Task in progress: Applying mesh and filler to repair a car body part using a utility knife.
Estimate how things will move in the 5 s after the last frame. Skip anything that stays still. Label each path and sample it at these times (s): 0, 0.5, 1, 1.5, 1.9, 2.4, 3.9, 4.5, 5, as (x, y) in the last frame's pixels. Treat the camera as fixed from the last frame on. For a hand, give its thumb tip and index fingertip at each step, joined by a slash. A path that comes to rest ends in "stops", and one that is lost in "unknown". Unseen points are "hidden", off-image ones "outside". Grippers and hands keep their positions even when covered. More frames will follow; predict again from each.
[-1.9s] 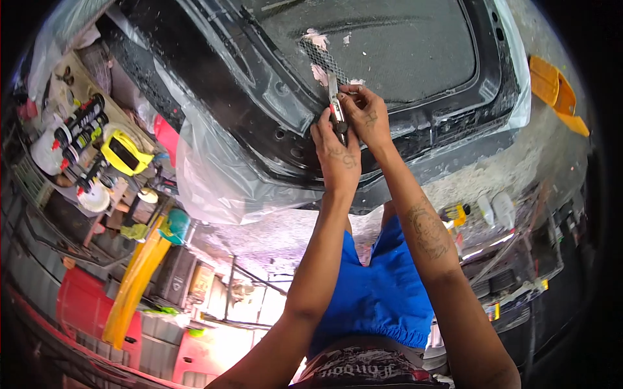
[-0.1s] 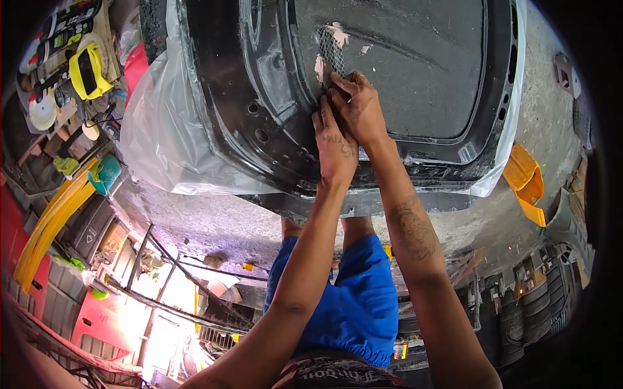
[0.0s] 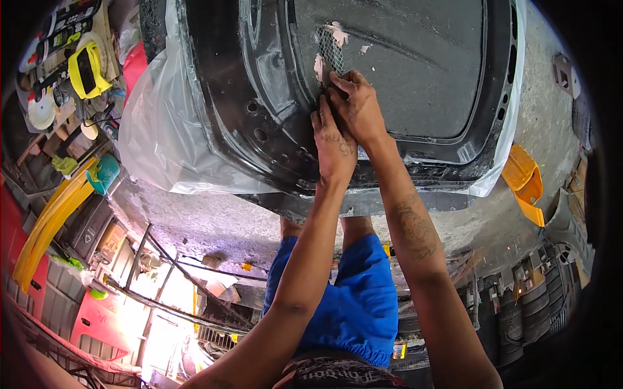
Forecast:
right hand: (333, 92)/(332, 74) (333, 91)/(331, 72) (333, 92)/(332, 73) (333, 93)/(332, 74) (332, 91)/(330, 74) (332, 94)/(331, 75) (346, 99)/(347, 83) (335, 92)/(335, 72) (333, 93)/(333, 71)

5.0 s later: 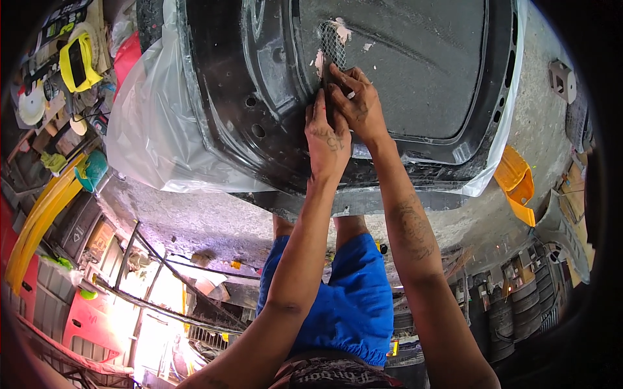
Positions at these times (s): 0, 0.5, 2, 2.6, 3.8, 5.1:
red and black utility knife: (326, 94) (326, 94) (327, 94) (329, 95) (328, 97) (286, 152)
left hand: (338, 111)/(323, 90) (334, 109)/(324, 91) (335, 110)/(323, 88) (335, 108)/(325, 90) (335, 109)/(323, 90) (284, 173)/(280, 144)
right hand: (333, 90)/(334, 68) (331, 89)/(332, 67) (332, 88)/(334, 68) (333, 88)/(334, 68) (331, 90)/(331, 71) (317, 76)/(317, 68)

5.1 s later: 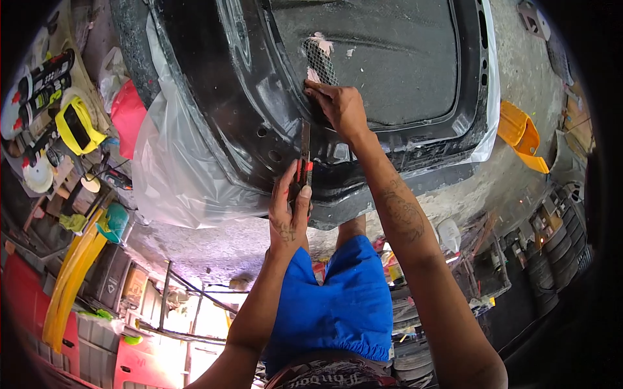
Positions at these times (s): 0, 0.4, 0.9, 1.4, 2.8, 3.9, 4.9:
red and black utility knife: (304, 169) (293, 164) (290, 162) (287, 161) (275, 157) (310, 195) (309, 151)
left hand: (307, 188)/(297, 163) (294, 186)/(285, 158) (291, 182)/(282, 155) (287, 181)/(278, 154) (277, 176)/(268, 149) (309, 214)/(304, 186) (306, 166)/(305, 149)
right hand: (312, 91)/(309, 83) (315, 93)/(312, 84) (313, 96)/(312, 87) (311, 97)/(312, 90) (318, 98)/(311, 93) (395, 256)/(395, 254) (407, 210)/(408, 200)

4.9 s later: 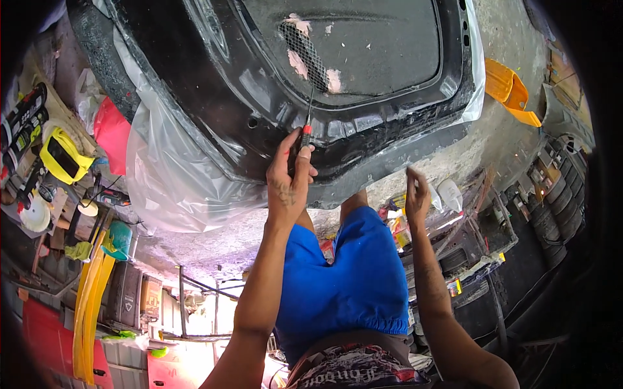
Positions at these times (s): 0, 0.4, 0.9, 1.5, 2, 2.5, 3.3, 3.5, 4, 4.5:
red and black utility knife: (306, 133) (294, 141) (277, 167) (355, 237) (449, 190) (417, 165) (492, 173) (500, 177) (505, 161) (529, 128)
left hand: (305, 149)/(300, 132) (296, 158)/(290, 137) (279, 187)/(273, 164) (354, 264)/(339, 230) (442, 207)/(438, 189) (427, 166)/(417, 165) (501, 169)/(490, 165) (508, 171)/(498, 170) (512, 156)/(502, 159) (536, 121)/(526, 129)
right hand: (409, 178)/(408, 168) (351, 96)/(354, 86) (352, 102)/(363, 94) (389, 193)/(389, 185) (452, 227)/(452, 225) (459, 224)/(458, 221) (523, 190)/(522, 189) (532, 184)/(529, 183) (553, 161)/(549, 157) unknown

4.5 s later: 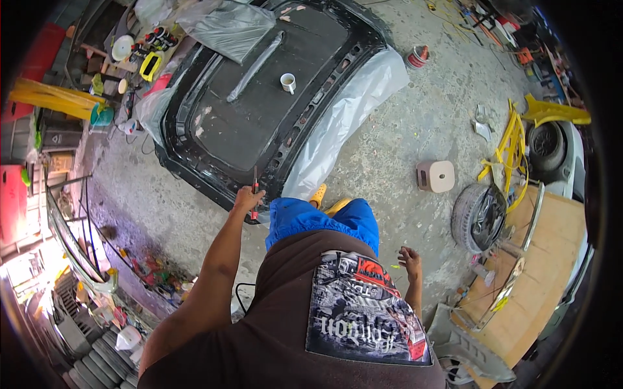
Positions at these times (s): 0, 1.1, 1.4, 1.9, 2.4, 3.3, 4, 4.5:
red and black utility knife: (255, 193) (326, 202) (319, 150) (334, 174) (335, 164) (332, 164) (332, 164) (356, 189)
left hand: (264, 192)/(257, 198) (335, 196)/(332, 208) (329, 145)/(327, 155) (342, 166)/(341, 177) (341, 156)/(341, 165) (339, 156)/(339, 165) (338, 157)/(338, 165) (358, 177)/(362, 186)
right hand: (403, 249)/(401, 248) (451, 115)/(448, 119) (460, 136)/(457, 139) (457, 87)/(453, 87) (455, 102)/(453, 101) (455, 99)/(453, 99) (455, 108)/(453, 109) (419, 78)/(418, 81)

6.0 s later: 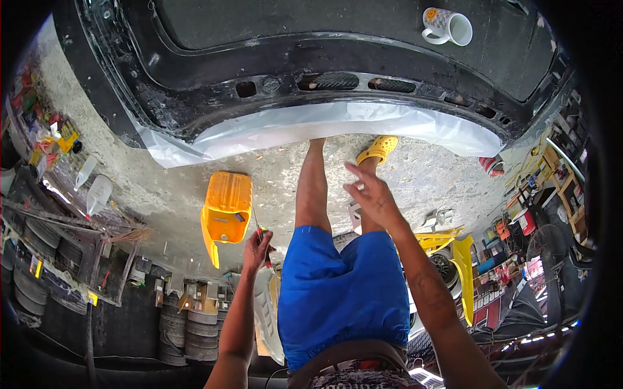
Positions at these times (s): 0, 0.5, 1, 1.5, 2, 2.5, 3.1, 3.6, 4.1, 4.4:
red and black utility knife: (262, 239) (267, 227) (264, 213) (290, 131) (336, 141) (335, 109) (345, 101) (352, 104) (356, 96) (362, 92)
left hand: (272, 232)/(269, 236) (274, 217)/(273, 220) (277, 204)/(274, 207) (298, 140)/(289, 134) (332, 154)/(330, 134) (331, 132)/(322, 108) (341, 116)/(337, 113) (350, 120)/(350, 104) (346, 104)/(347, 102) (345, 97)/(349, 94)
right hand: (346, 188)/(348, 163) (331, 107)/(314, 75) (342, 108)/(331, 84) (340, 143)/(338, 127) (355, 138)/(353, 138) (366, 95)/(360, 94) (367, 88)/(361, 87) (378, 79)/(371, 81) (390, 76)/(381, 75) (403, 70)/(394, 73)

